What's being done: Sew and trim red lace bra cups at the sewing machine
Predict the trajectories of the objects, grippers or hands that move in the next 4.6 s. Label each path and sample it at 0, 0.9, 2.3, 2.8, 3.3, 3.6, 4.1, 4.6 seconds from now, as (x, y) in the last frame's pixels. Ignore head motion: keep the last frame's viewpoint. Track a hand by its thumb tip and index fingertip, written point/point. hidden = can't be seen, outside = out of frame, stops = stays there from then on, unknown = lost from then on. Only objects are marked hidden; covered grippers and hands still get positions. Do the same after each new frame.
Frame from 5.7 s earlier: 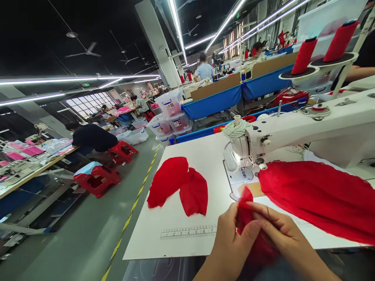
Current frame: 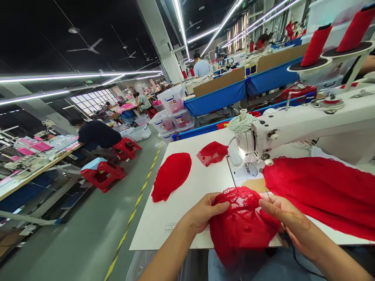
red lace bra cup: (244, 223) (243, 229) (254, 205) (255, 208) (253, 206) (254, 203) (256, 201) (246, 198)
small black-handled scissors: (281, 230) (280, 224) (292, 233) (290, 226) (288, 232) (289, 232) (295, 229) (288, 227)
left hand: (231, 204)/(235, 204) (234, 222)/(235, 221) (235, 180)/(238, 181) (236, 178)/(237, 181) (225, 174)/(222, 181) (232, 177)/(232, 181) (235, 179)/(239, 181) (228, 180)/(235, 179)
right hand: (257, 197)/(253, 206) (258, 193)/(268, 210) (271, 207)/(276, 220) (268, 208)/(283, 230) (263, 215)/(264, 218) (266, 201)/(281, 219) (274, 196)/(289, 209) (274, 193)/(272, 208)

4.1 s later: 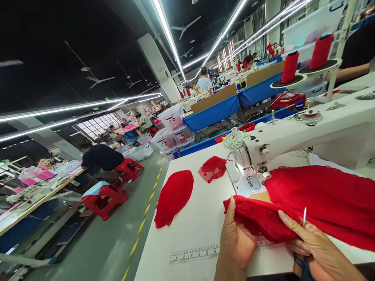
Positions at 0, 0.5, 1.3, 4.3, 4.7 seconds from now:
red lace bra cup: (261, 219) (251, 216) (252, 217) (186, 165) (186, 165)
red lace bra cup: (174, 197) (174, 197) (174, 197) (216, 225) (221, 234)
small black-handled scissors: (303, 248) (296, 247) (298, 240) (279, 240) (280, 245)
left hand: (236, 196)/(241, 197) (230, 197)/(237, 196) (228, 201)/(228, 202) (219, 216)/(218, 213) (222, 224)/(223, 233)
right hand: (275, 212)/(295, 226) (274, 209)/(278, 225) (278, 207)/(284, 221) (257, 236)/(256, 237) unknown

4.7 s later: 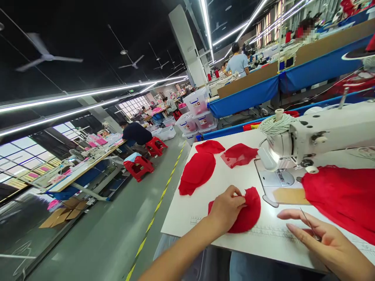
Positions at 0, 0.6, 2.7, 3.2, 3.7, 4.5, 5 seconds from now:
red lace bra cup: (241, 212) (267, 228) (268, 205) (274, 200) (291, 201) (281, 194) (277, 199)
small black-handled scissors: (314, 238) (319, 246) (326, 239) (322, 246) (348, 248) (353, 231) (324, 216)
left hand: (243, 204)/(244, 212) (252, 207)/(259, 202) (256, 183)/(259, 186) (250, 178)/(253, 180) (257, 177)/(256, 178) (257, 183)/(269, 182) (261, 190)/(270, 188)

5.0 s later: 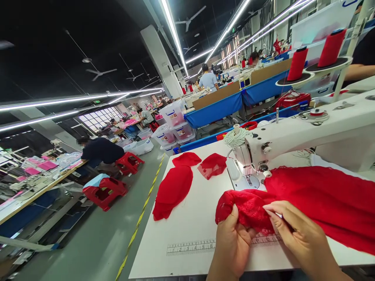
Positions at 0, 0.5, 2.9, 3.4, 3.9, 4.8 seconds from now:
red lace bra cup: (246, 209) (236, 214) (213, 166) stops
red lace bra cup: (173, 191) (173, 191) (170, 192) (179, 182) (215, 209) (232, 227)
red lace bra cup: hidden hidden hidden hidden (190, 208) (205, 207)
small black-handled scissors: (281, 219) hidden hidden hidden hidden (277, 248)
left hand: (233, 202)/(239, 198) (238, 222)/(232, 212) (182, 182)/(183, 175) (175, 177)/(180, 179) (216, 208)/(215, 207) (226, 212)/(227, 213)
right hand: (274, 211)/(266, 209) (271, 244)/(266, 213) unknown

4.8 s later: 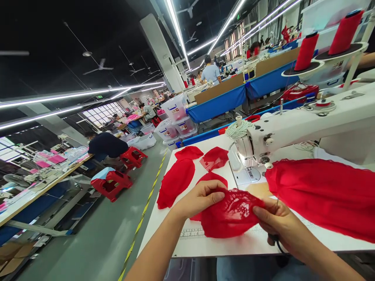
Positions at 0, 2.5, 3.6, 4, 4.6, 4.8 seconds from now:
red lace bra cup: (232, 213) (261, 220) (260, 206) (266, 232) (254, 234) (254, 234)
small black-handled scissors: (274, 233) hidden hidden (306, 226) (280, 221) (279, 220)
left hand: (226, 199)/(228, 201) (230, 182)/(228, 185) (257, 216)/(244, 211) (253, 220)/(249, 215) (250, 196)/(255, 202) (255, 201)/(253, 208)
right hand: (251, 204)/(248, 210) (259, 228)/(255, 230) (285, 205)/(304, 238) (271, 203)/(269, 235) (255, 189)/(258, 206) (255, 190)/(256, 203)

